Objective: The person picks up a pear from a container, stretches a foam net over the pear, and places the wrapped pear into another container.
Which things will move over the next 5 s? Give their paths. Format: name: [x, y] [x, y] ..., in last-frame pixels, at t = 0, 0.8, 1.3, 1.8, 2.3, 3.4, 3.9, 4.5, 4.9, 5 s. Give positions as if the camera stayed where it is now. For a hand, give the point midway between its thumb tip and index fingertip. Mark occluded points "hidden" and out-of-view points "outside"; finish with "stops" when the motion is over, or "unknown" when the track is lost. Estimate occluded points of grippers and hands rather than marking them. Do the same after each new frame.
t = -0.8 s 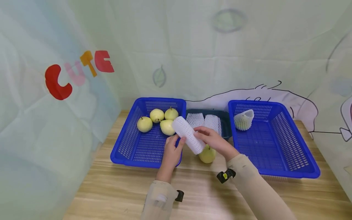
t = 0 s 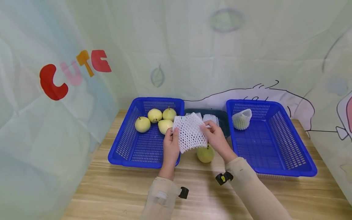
white foam net sleeve: [190, 132] [196, 133] [170, 130] [167, 133] [171, 131] [164, 134] [166, 133] [174, 132] [183, 131] [193, 134]
yellow-green pear: [205, 154] [205, 154] [205, 154] [204, 152] [203, 147] [194, 152] [194, 144] [193, 141] [192, 135] [197, 137]
left hand: [173, 129] [181, 128] [168, 127] [159, 128] [164, 128] [155, 128] [163, 128] [180, 130] [188, 131] [194, 136]
right hand: [194, 127] [197, 124] [203, 142] [197, 151] [197, 147] [187, 149] [190, 141] [189, 138] [195, 132] [196, 131]

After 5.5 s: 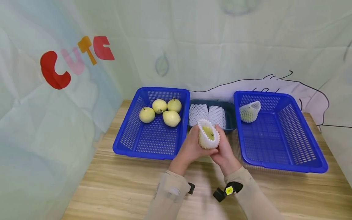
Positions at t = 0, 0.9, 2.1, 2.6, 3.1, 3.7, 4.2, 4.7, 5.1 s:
white foam net sleeve: [208, 134] [211, 133] [214, 133] [211, 141] [208, 134] [211, 128] [241, 106] [277, 100] [275, 111]
yellow-green pear: [208, 137] [210, 136] [212, 135] [211, 142] [208, 136] [210, 131] [238, 109] [274, 102] [273, 113]
left hand: [203, 136] [202, 136] [203, 136] [202, 141] [200, 136] [201, 132] [189, 131] [179, 131] [179, 132]

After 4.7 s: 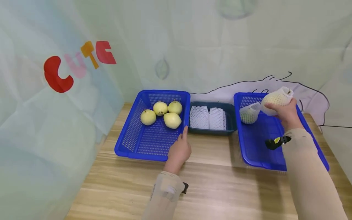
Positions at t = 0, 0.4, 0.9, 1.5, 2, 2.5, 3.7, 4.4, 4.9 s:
white foam net sleeve: [277, 101] [275, 112] [269, 111] stops
yellow-green pear: [274, 103] [273, 114] [268, 114] stops
left hand: [180, 133] [180, 134] [180, 135] [180, 135] [180, 135] [181, 135] [150, 99] [163, 118] [167, 119]
right hand: [268, 100] [268, 112] [263, 116] [263, 114] [265, 114] [275, 108] [231, 128] stops

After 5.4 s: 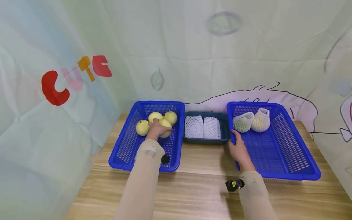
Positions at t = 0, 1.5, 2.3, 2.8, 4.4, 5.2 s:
yellow-green pear: [164, 128] [191, 129] [205, 140] [207, 150] [207, 155] [207, 155]
white foam net sleeve: [212, 128] [212, 128] [212, 128] [212, 128] [212, 128] [203, 118]
left hand: [159, 124] [186, 128] [198, 137] [201, 148] [173, 140] [174, 135]
right hand: [224, 135] [224, 135] [225, 134] [225, 135] [210, 114] [201, 120]

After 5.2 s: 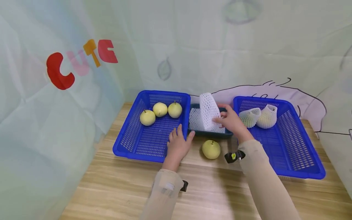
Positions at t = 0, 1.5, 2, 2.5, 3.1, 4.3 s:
yellow-green pear: [211, 149] [211, 149] [211, 148] [208, 145] [202, 142] [202, 136]
white foam net sleeve: [210, 112] [184, 126] [184, 127] [178, 126] [176, 125] [188, 125]
left hand: [179, 127] [169, 117] [173, 120] [170, 122] [168, 120] [194, 129]
right hand: [208, 114] [208, 139] [204, 149] [200, 143] [194, 139] [200, 134]

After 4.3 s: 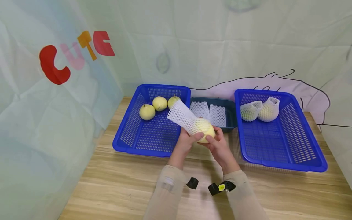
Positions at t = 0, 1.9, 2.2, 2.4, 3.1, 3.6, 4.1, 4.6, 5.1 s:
yellow-green pear: [203, 131] [212, 139] [213, 139] [212, 136] [214, 135] [213, 136] [208, 130] [235, 117] [266, 114]
white foam net sleeve: [188, 120] [213, 137] [215, 138] [213, 135] [214, 133] [214, 134] [208, 129] [233, 120] [265, 118]
left hand: [195, 125] [204, 140] [204, 138] [202, 136] [208, 134] [207, 135] [202, 130] [199, 128] [178, 130]

